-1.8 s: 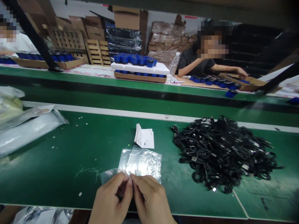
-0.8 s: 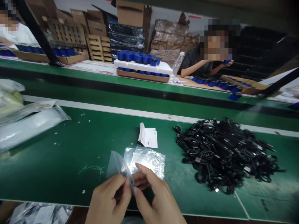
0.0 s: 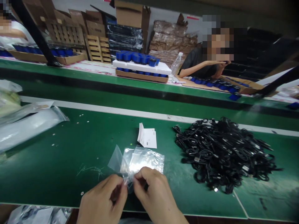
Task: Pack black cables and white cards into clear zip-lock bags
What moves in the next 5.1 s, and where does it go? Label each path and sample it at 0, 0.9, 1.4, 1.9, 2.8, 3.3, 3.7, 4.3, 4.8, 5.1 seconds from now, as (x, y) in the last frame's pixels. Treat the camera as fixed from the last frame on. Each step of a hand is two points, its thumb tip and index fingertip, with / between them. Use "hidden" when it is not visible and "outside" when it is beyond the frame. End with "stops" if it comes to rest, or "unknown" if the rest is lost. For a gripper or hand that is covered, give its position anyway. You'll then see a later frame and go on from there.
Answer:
clear zip-lock bag: (120, 164) (127, 159) (116, 150) (117, 152) (122, 173) (124, 171) (126, 169) (128, 166) (123, 160) (126, 160)
white printed card: hidden (145, 136) (127, 181) (135, 187) (130, 172) (129, 170) (128, 168) (127, 166) (123, 159) (126, 159)
coiled black cable: hidden hidden hidden hidden hidden hidden (196, 148) (144, 190) (145, 187) (150, 179)
left hand: (123, 183)/(119, 196) (123, 170)/(116, 189) (114, 162)/(114, 175) (114, 164)/(113, 180) (135, 187)/(137, 192) unknown
right hand: (139, 177)/(136, 184) (149, 141)/(144, 140) (141, 181)/(135, 186) (136, 191)/(134, 200) (146, 180)/(148, 168) (175, 169)/(165, 156) (203, 149)/(190, 141) (145, 186)/(139, 190) (148, 189)/(146, 185) (158, 183)/(157, 181)

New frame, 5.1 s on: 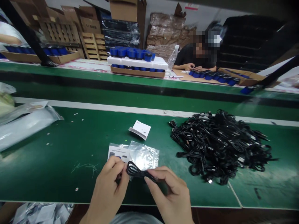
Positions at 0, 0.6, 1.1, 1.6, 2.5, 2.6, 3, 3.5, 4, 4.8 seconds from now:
clear zip-lock bag: (119, 156) (122, 157) (128, 158) (132, 167) (133, 185) (134, 185) (135, 181) (140, 173) (141, 181) (138, 193)
white printed card: (118, 155) (121, 154) (127, 156) (130, 165) (133, 188) (134, 187) (135, 184) (140, 176) (139, 184) (138, 196)
coiled black cable: (141, 173) (139, 173) (135, 171) (133, 172) (132, 187) (133, 186) (134, 183) (140, 177) (139, 184) (138, 196)
left hand: (126, 165)/(126, 177) (125, 172)/(129, 174) (131, 178)/(136, 177) (137, 187)/(143, 197) (132, 167)/(132, 172) (129, 166)/(130, 174) (128, 166)/(127, 175) (136, 171)/(139, 171) (138, 180)/(142, 183) (134, 179)/(135, 186)
right hand: (150, 177)/(147, 175) (146, 177)/(145, 177) (144, 177)/(139, 173) (143, 175)/(143, 170) (148, 170)/(148, 177) (149, 169)/(149, 177) (149, 168)/(150, 177) (143, 170)/(140, 173) (143, 178)/(140, 184) (145, 178)/(143, 186)

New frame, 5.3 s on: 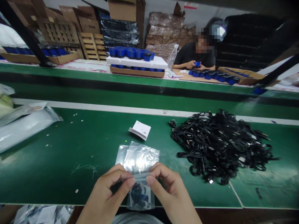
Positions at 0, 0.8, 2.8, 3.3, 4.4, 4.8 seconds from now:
clear zip-lock bag: (141, 192) (140, 199) hidden hidden hidden hidden
clear zip-lock bag: (143, 158) (143, 158) (118, 183) (120, 181) (127, 164) (132, 159)
left hand: (134, 177)/(134, 185) (137, 183)/(137, 193) (105, 201)/(121, 178) (120, 180)/(126, 174) (124, 181)/(126, 189) (128, 177)/(127, 185)
right hand: (147, 175)/(151, 185) (143, 181)/(144, 191) (135, 200)/(125, 198) (145, 178)/(155, 174) (132, 181)/(129, 188) (135, 181)/(127, 178)

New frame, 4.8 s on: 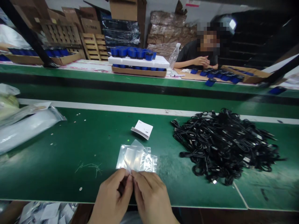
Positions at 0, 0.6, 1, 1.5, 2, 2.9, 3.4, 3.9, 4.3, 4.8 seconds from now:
clear zip-lock bag: (135, 158) (126, 158) (126, 158) (125, 158) (126, 157) (113, 151) (109, 149) (120, 155) (122, 159) (122, 167)
white printed card: hidden hidden hidden (143, 126) (144, 127) (125, 173) (132, 179) (131, 181) (131, 175) (126, 169)
left hand: (131, 176)/(130, 184) (121, 169)/(118, 182) (121, 170)/(119, 182) (120, 170)/(117, 182) (120, 169)/(118, 181) (110, 157)/(115, 165) (106, 159)/(109, 169) (119, 172)/(120, 182) (126, 176)/(128, 184) (130, 185)/(134, 194)
right hand: (138, 180)/(130, 177) (143, 149)/(145, 127) (141, 131)/(146, 118) (136, 128)/(141, 121) (138, 128)/(141, 126) (131, 178)/(121, 179) (131, 185)/(131, 195) (140, 182)/(135, 181) (140, 178)/(133, 183) (138, 176)/(131, 169)

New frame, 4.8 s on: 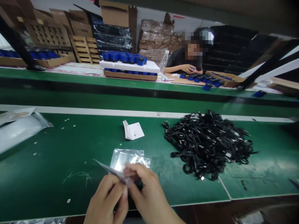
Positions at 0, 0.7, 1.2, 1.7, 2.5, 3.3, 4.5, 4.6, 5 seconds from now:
clear zip-lock bag: (113, 172) (117, 162) (119, 160) (119, 159) (119, 162) (127, 162) (118, 198) (120, 200) (127, 186)
white printed card: (118, 174) (118, 162) (120, 160) (120, 159) (116, 161) (126, 163) (116, 200) (119, 203) (127, 189)
coiled black cable: hidden (176, 148) (165, 145) (144, 166) (131, 170) (127, 167) (119, 196) (121, 197) (127, 189)
left hand: (121, 190)/(126, 199) (133, 169)/(127, 182) (132, 166)/(127, 179) (129, 166)/(129, 175) (126, 176)/(129, 178) (127, 177)/(131, 184) (125, 199)/(125, 182) (126, 187)/(125, 188) (129, 179)/(130, 175)
right hand: (130, 179)/(122, 173) (178, 149)/(176, 143) (162, 151)/(159, 137) (148, 165)/(152, 159) (140, 171)/(135, 171) (137, 170)/(133, 175) (135, 188)/(127, 198) (134, 184)/(130, 188) (136, 176)/(134, 187)

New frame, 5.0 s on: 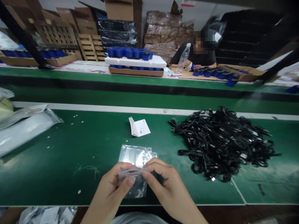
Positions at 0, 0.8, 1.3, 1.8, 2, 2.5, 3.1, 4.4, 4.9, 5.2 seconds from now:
clear zip-lock bag: (135, 182) (137, 182) (139, 182) (139, 177) (137, 180) (139, 186) (137, 191) hidden hidden hidden
white printed card: (135, 186) (137, 185) (139, 186) (139, 188) (139, 188) (139, 190) (137, 195) hidden hidden hidden
coiled black cable: (135, 186) (138, 185) (139, 186) (140, 183) (138, 185) (139, 191) (136, 195) hidden hidden hidden
clear zip-lock bag: hidden hidden hidden hidden hidden hidden hidden (144, 172) (135, 183) (132, 186)
left hand: (136, 176)/(137, 172) (128, 171)/(129, 181) (133, 172)/(134, 178) (135, 171)/(140, 171) (133, 175)/(137, 177) (135, 173)/(137, 183) (134, 175)/(137, 184) unknown
right hand: (144, 173)/(141, 184) (149, 170)/(151, 178) (147, 170)/(148, 178) (142, 176)/(141, 179) (138, 183)/(138, 179) (145, 171)/(145, 183) (143, 174)/(144, 187) (156, 161)/(151, 154) (139, 182)/(141, 168) (143, 193)/(138, 169)

